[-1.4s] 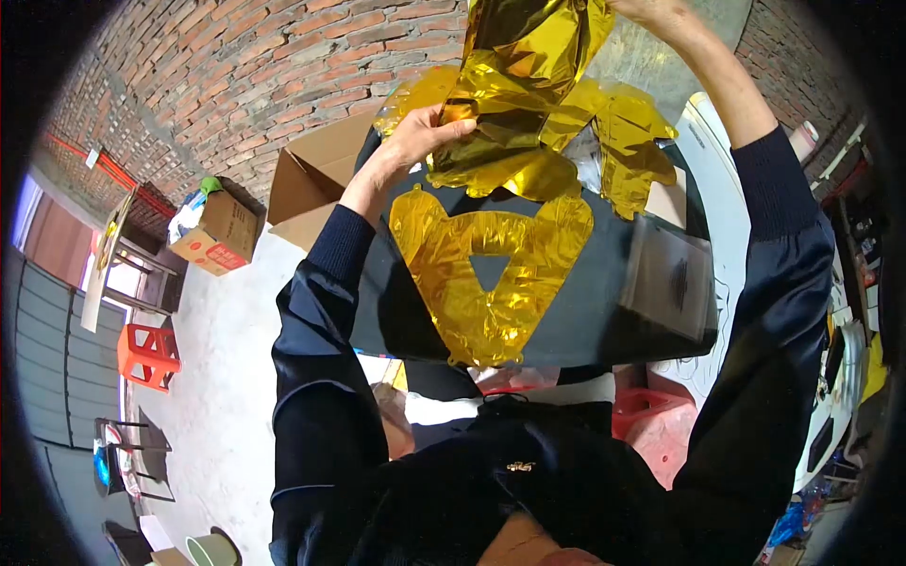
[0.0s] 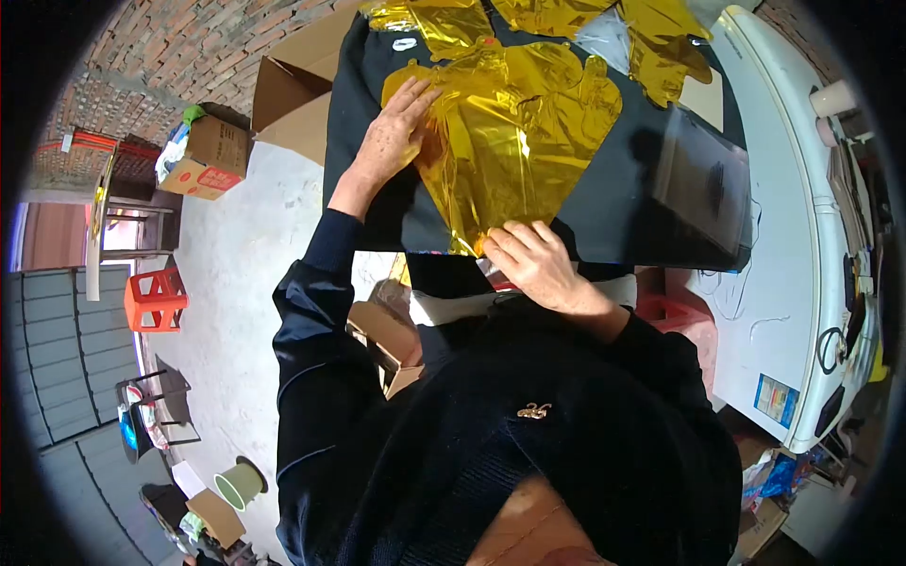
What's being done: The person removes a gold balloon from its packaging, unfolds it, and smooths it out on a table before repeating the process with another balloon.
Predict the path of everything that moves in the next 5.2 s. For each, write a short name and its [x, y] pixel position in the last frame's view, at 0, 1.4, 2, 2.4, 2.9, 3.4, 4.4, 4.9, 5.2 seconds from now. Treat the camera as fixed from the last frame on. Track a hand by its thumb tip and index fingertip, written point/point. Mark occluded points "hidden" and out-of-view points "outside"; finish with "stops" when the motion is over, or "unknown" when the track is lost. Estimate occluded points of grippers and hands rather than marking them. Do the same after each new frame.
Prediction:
gold foil balloon: [507, 139] [519, 153] [523, 149] [526, 154] [525, 98] stops
gold foil balloon: [662, 45] [662, 45] [662, 45] [662, 45] [662, 45] [663, 42] [666, 33] [682, 27] [688, 26]
left hand: [423, 119]/[441, 89] [521, 191]/[518, 140] [528, 174]/[523, 129] [527, 169]/[522, 124] [538, 135]/[535, 88] [648, 114]/[646, 80] [673, 106]/[659, 78] [682, 113]/[669, 87] unknown
right hand: [500, 258]/[490, 241] [544, 215]/[551, 180] [533, 219]/[538, 173] [586, 164]/[593, 123] [645, 97]/[658, 93] [660, 86]/[662, 89] [671, 73]/[674, 72] [742, 14]/[747, 18] unknown

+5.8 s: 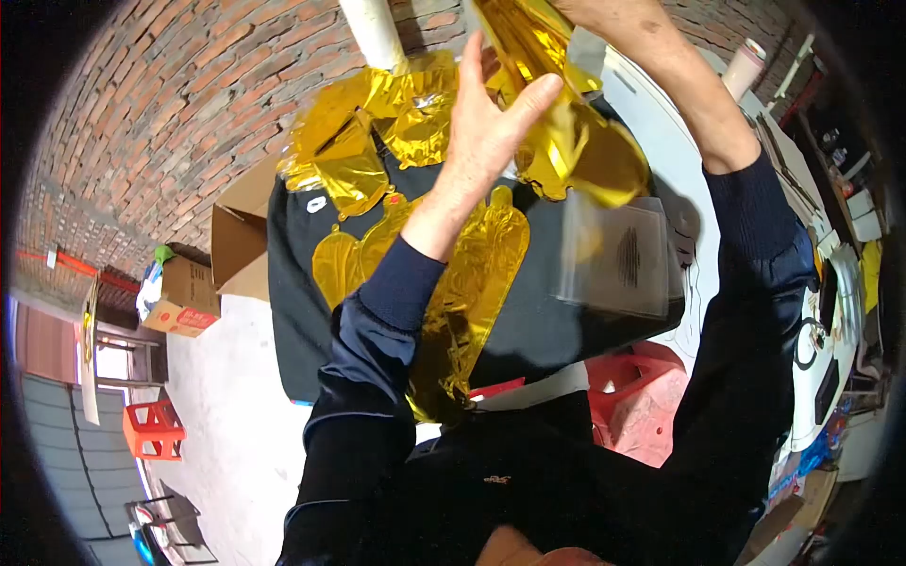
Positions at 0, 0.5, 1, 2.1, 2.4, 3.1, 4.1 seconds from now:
gold foil balloon: [563, 99] [448, 119] [430, 106] [421, 296] [421, 304] [402, 335] [415, 331]
left hand: [553, 90]/[485, 48] [385, 183]/[384, 167] [358, 135]/[347, 135] [363, 263]/[366, 255] [363, 269]/[364, 253] [338, 377]/[344, 372] [402, 403]/[427, 405]
right hand: outside outside/[411, 1] outside [424, 408]/[404, 392] [434, 420]/[413, 402] [485, 396]/[481, 388] [467, 393]/[461, 404]

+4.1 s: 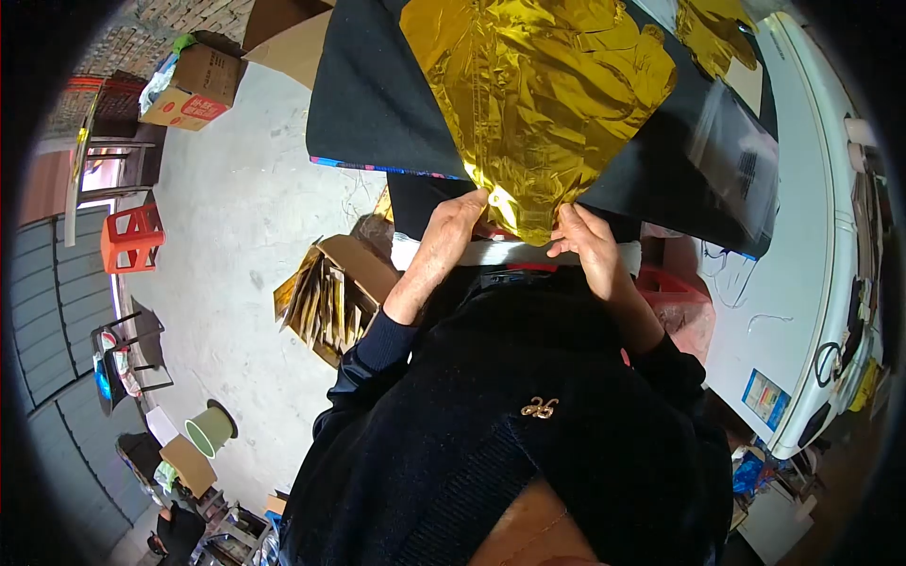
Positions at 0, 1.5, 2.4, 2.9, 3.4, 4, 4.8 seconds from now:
gold foil balloon: [535, 102] [554, 93] [552, 93] [549, 97] [554, 103] [547, 101] [561, 100]
left hand: [479, 185]/[503, 203] [516, 192]/[527, 202] [505, 67]/[494, 32] [522, 78]/[514, 38] [534, 83]/[524, 42] [529, 81]/[509, 42] [548, 75]/[543, 31]
right hand: [566, 204]/[543, 218] [566, 232]/[567, 242] [602, 3]/[628, 6] [620, 17]/[636, 21] [585, 11]/outside [577, 39]/[562, 12] [625, 45]/[637, 31]

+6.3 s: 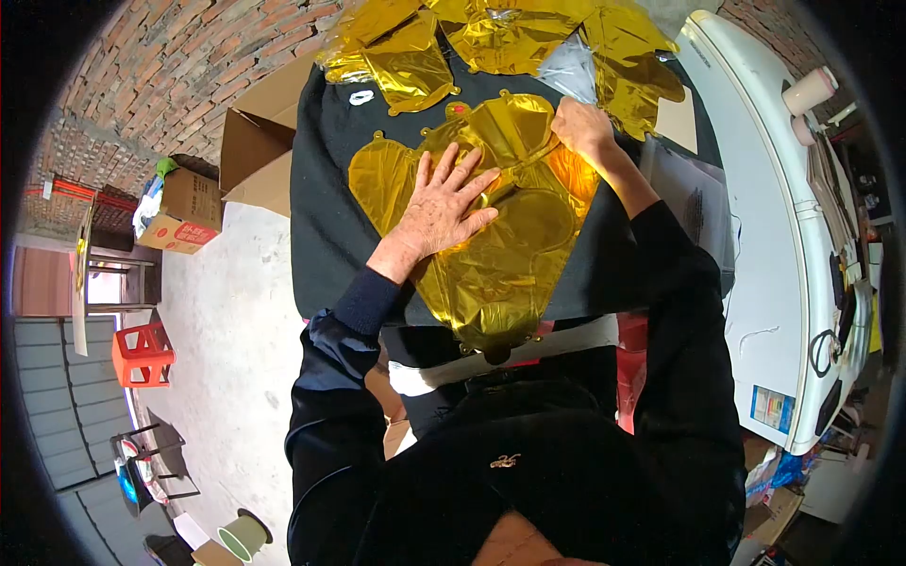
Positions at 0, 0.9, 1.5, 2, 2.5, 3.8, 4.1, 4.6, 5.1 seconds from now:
left hand: [495, 214]/[495, 171] [488, 189]/[494, 151] [500, 193]/[501, 156] [499, 197]/[497, 163] [499, 196]/[496, 163] [439, 144]/[425, 145] [438, 144]/[426, 144] [445, 148]/[431, 143] [511, 169]/[499, 128]
right hand: [559, 118]/[566, 117] [543, 106]/[562, 102] [542, 103]/[554, 96] [496, 92]/[503, 85] [517, 162]/[512, 150] [494, 120]/[514, 128] [485, 130]/[510, 134] [500, 133]/[517, 132] [504, 130]/[512, 127]

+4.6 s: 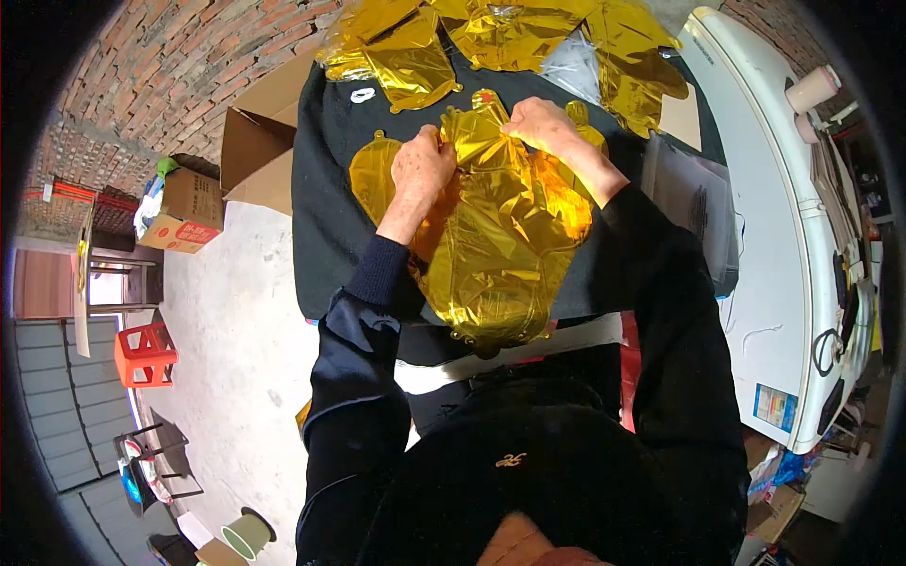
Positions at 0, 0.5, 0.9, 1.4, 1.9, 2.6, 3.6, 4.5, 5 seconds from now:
gold foil balloon: [495, 226] [502, 232] [496, 231] [500, 228] [504, 233] [505, 235] [497, 243] stops
left hand: [448, 146]/[433, 141] [515, 167]/[503, 125] [515, 171]/[497, 128] [514, 171]/[497, 129] [509, 168]/[495, 129] [513, 169]/[496, 130] [520, 174]/[505, 130] [524, 189]/[527, 154] [508, 209]/[519, 173]
right hand: [503, 130]/[520, 130] [508, 127]/[515, 125] [521, 125]/[511, 111] [526, 147]/[501, 116] [532, 165]/[517, 144] [568, 213]/[586, 201] [543, 217]/[538, 204] [527, 231]/[521, 211] [531, 244]/[522, 219]

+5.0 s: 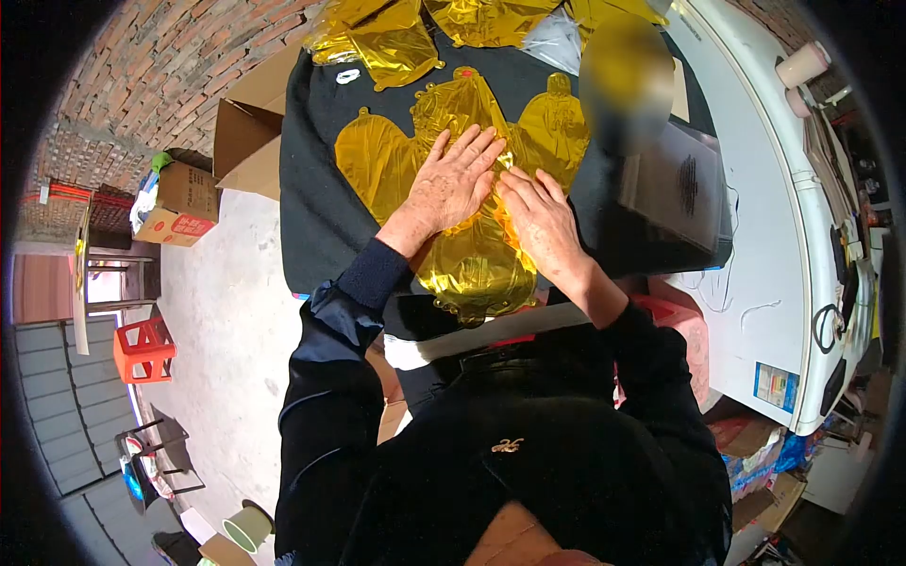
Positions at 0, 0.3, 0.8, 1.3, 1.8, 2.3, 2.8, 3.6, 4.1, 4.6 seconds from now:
left hand: [489, 177]/[500, 141] [488, 177]/[501, 141] [488, 177]/[501, 141] [495, 175]/[500, 135] [508, 169]/[511, 129] [498, 172]/[506, 136] stops
right hand: [513, 210]/[504, 185] [521, 253]/[515, 238] [490, 93]/[508, 92] [492, 95]/[516, 101] [502, 94]/[518, 96] [501, 92]/[516, 87] [523, 131]/[518, 122] [523, 144]/[517, 129] [514, 108]/[508, 93] [515, 145]/[513, 121]

